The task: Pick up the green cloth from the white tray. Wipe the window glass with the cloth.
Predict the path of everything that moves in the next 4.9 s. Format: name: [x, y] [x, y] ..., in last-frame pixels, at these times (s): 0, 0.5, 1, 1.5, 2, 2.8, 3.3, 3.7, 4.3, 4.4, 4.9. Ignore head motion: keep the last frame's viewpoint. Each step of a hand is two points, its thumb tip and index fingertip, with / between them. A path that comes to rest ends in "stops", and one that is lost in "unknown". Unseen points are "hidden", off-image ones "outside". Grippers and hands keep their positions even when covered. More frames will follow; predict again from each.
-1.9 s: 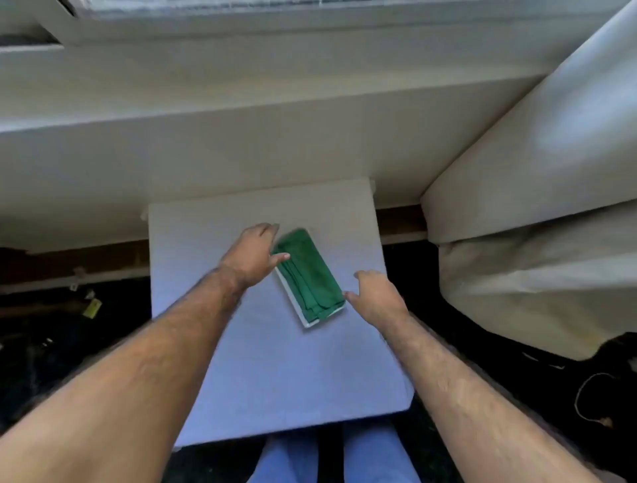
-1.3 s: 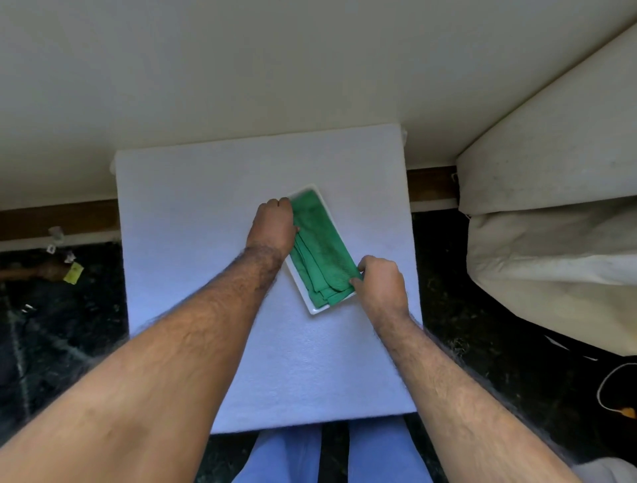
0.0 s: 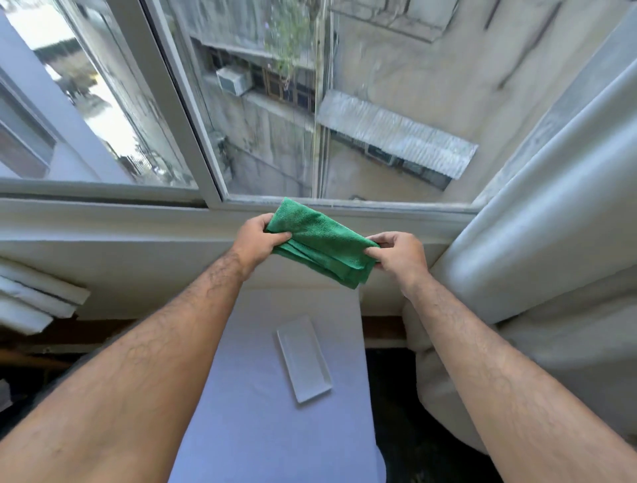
folded green cloth: [321, 243] [334, 31] hidden hidden hidden hidden hidden hidden hidden outside hidden
left hand: [287, 241]/[287, 226] [270, 1]/outside unknown
right hand: [366, 255]/[363, 245] [414, 67]/[418, 58] outside unknown

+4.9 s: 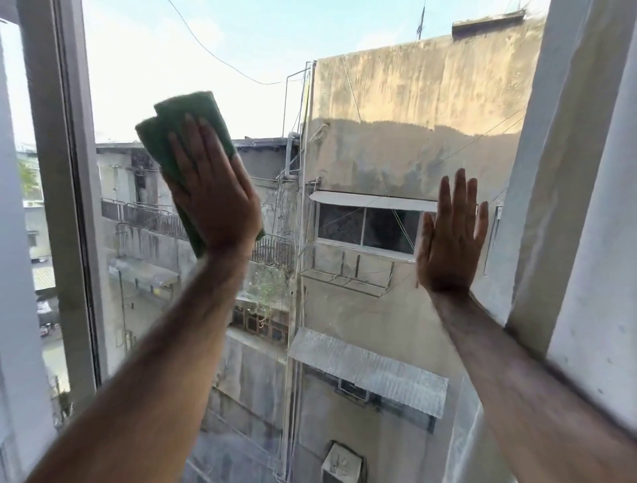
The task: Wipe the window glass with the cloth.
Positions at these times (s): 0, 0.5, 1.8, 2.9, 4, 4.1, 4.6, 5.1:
folded green cloth: [199, 171] [298, 277] [166, 144] [196, 121] [262, 254] [263, 252] [262, 259] [263, 260]
left hand: [225, 155]/[194, 126] [323, 286]/[328, 250] [189, 126]/[153, 95] [219, 95]/[179, 70] [256, 224]/[271, 204] [256, 214]/[267, 189] [251, 214]/[260, 189] [227, 220]/[219, 204]
right hand: [435, 210]/[456, 176] [438, 211]/[458, 175] [435, 213]/[455, 176] [433, 211]/[454, 176] [437, 211]/[459, 176] [437, 212]/[457, 176] [427, 209]/[455, 177] [277, 319]/[285, 299]

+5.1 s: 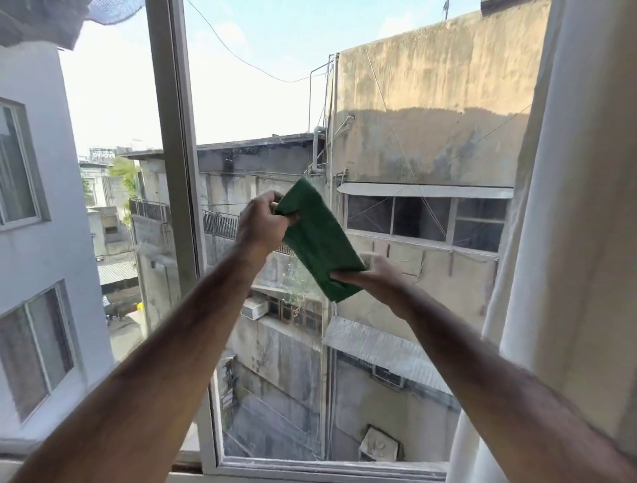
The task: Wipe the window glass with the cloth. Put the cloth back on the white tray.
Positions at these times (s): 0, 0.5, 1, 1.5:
folded green cloth: [320, 240] [290, 348] outside outside
left hand: [295, 214]/[289, 204] [251, 343]/[247, 337] outside outside
right hand: [331, 280]/[334, 268] [324, 359]/[323, 352] outside outside

